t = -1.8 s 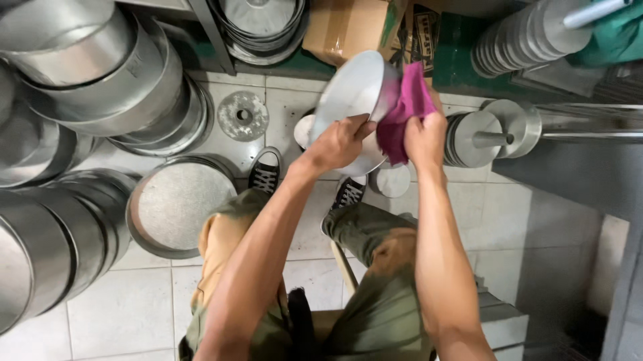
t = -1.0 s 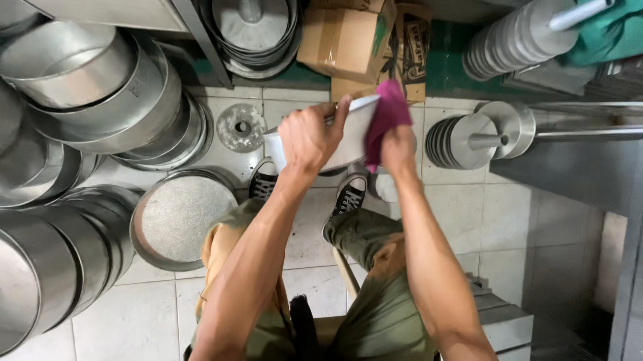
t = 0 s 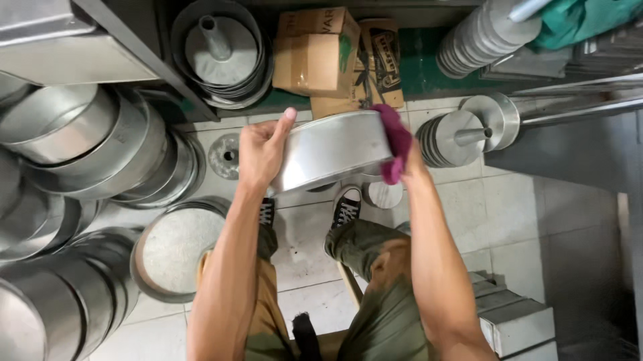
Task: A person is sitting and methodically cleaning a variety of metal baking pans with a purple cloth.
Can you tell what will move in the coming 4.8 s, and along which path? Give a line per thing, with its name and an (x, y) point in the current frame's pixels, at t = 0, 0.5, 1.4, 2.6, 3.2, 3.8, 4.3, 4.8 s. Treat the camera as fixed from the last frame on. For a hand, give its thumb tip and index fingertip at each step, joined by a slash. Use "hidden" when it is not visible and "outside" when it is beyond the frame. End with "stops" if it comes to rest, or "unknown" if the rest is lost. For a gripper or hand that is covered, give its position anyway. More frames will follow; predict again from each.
round metal baking pan: (332, 150) (307, 146) (324, 145) (325, 151) (319, 153) (336, 145) (319, 149) (318, 147)
purple cloth: (394, 140) (359, 134) (382, 120) (354, 126) (349, 127) (379, 138) (334, 130) (337, 133)
left hand: (290, 118)/(286, 153) (333, 123)/(320, 140) (284, 109)/(275, 146) (317, 119)/(309, 155) (299, 121)/(298, 148) (305, 118)/(299, 130) (303, 118)/(301, 150) (304, 128)/(302, 146)
right hand: (365, 127)/(364, 116) (352, 130)/(358, 131) (348, 173)/(347, 110) (355, 136)/(349, 120) (354, 118)/(328, 126) (376, 120)/(371, 124) (325, 129)/(332, 109) (319, 140)/(318, 117)

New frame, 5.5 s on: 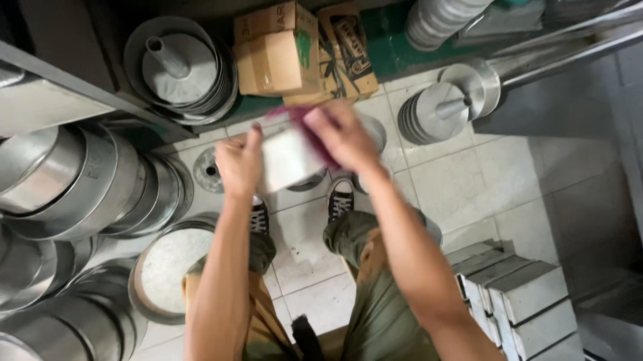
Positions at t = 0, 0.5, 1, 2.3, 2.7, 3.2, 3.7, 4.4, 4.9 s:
round metal baking pan: (291, 155) (304, 153) (281, 152) (304, 152) (290, 154) (294, 150) (299, 147) (278, 101) (300, 133)
purple cloth: (313, 130) (326, 139) (294, 135) (329, 130) (314, 129) (312, 120) (350, 109) (334, 93) (324, 92)
left hand: (257, 132)/(255, 167) (298, 138)/(291, 147) (264, 133)/(268, 156) (297, 136)/(287, 148) (283, 133)/(277, 151) (279, 138)/(286, 132) (237, 122)/(247, 127) (214, 125)/(240, 134) (238, 135)/(263, 140)
right hand: (303, 116)/(309, 114) (316, 127)/(326, 129) (269, 146)/(270, 123) (327, 121)/(333, 125) (299, 131)/(322, 90) (291, 155)/(287, 118) (346, 103)/(342, 104) (331, 111)/(334, 91) (332, 109)/(326, 80)

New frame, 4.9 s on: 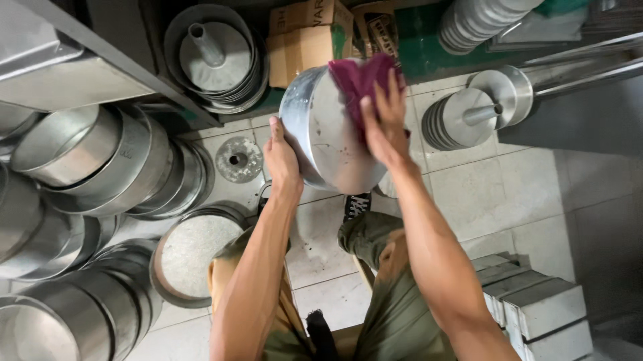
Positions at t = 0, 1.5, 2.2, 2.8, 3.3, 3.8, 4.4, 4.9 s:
round metal baking pan: (334, 128) (330, 109) (332, 89) (348, 106) (376, 143) (344, 116) (338, 123) (332, 110)
purple cloth: (364, 88) (400, 122) (325, 140) (389, 101) (350, 112) (306, 174) (331, 168) (316, 173)
left hand: (272, 125)/(293, 133) (245, 114)/(269, 113) (298, 103)/(264, 87) (299, 109)/(285, 79) (335, 133)/(331, 98) (289, 128)/(277, 89) (315, 144)/(300, 105) (313, 149)/(292, 108)
right hand: (373, 107)/(364, 77) (408, 79)/(389, 105) (313, 159)/(324, 152) (409, 94)/(419, 81) (341, 115)/(351, 102) (309, 183)/(299, 180) (327, 156)/(324, 171) (297, 176)/(297, 160)

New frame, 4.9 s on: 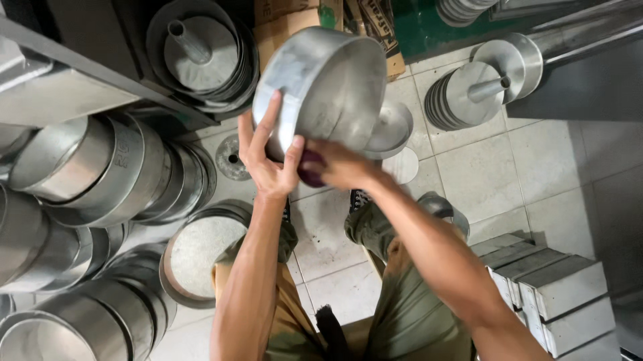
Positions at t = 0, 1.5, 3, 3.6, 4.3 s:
round metal baking pan: (321, 100) (336, 89) (316, 100) (354, 86) (336, 110)
purple cloth: (312, 167) hidden (319, 158) (330, 142) (386, 102)
left hand: (304, 145)/(277, 104) (337, 126)/(301, 82) (310, 124)/(283, 94) (358, 144)/(313, 87) (300, 117)/(286, 85)
right hand: (293, 172)/(292, 156) (303, 149)/(315, 114) (321, 184)/(315, 156) (315, 141)/(315, 139) (367, 118)/(368, 104)

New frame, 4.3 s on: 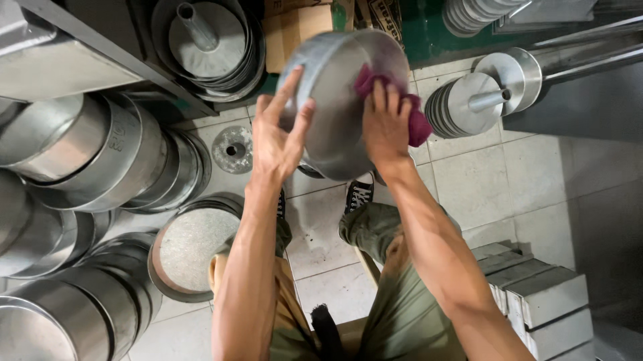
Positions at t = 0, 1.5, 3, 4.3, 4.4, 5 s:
round metal baking pan: (344, 105) (365, 142) (157, 253) (162, 265) (161, 264) (156, 269)
purple cloth: (392, 102) (350, 104) (188, 214) (205, 232) (203, 231) (200, 235)
left hand: (312, 108)/(298, 74) (328, 115)/(324, 97) (158, 302)/(128, 298) (151, 310)/(160, 302) (151, 309)/(155, 302) (143, 311)/(170, 302)
right hand: (371, 117)/(373, 102) (350, 125)/(350, 100) (200, 208)/(198, 184) (215, 240)/(214, 214) (214, 238)/(214, 213) (210, 243)/(211, 217)

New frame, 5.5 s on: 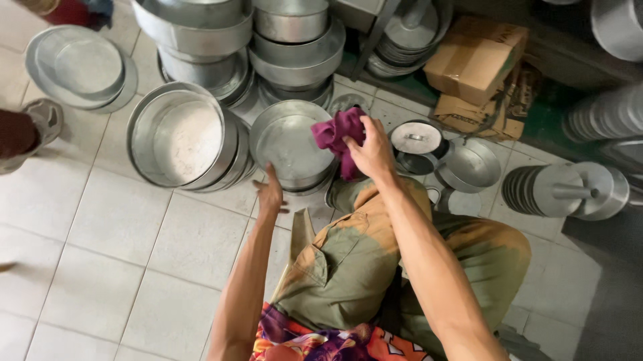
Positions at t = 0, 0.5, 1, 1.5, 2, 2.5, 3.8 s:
round metal baking pan: (293, 143) (302, 144) (296, 140) (298, 141) (301, 143) (294, 130) (295, 137)
purple cloth: (340, 136) (360, 115) (388, 115) (375, 116) (372, 118) (371, 118) (367, 122)
left hand: (271, 167)/(256, 189) (325, 197)/(310, 176) (299, 184)/(301, 181) (300, 182)/(299, 179) (306, 192)/(307, 183) (302, 183)/(305, 174) (307, 185)/(311, 179)
right hand: (345, 144)/(358, 127) (361, 126)/(378, 116) (390, 133)/(406, 116) (379, 138)/(392, 118) (378, 139)/(390, 121) (375, 139)/(387, 121) (371, 141)/(382, 121)

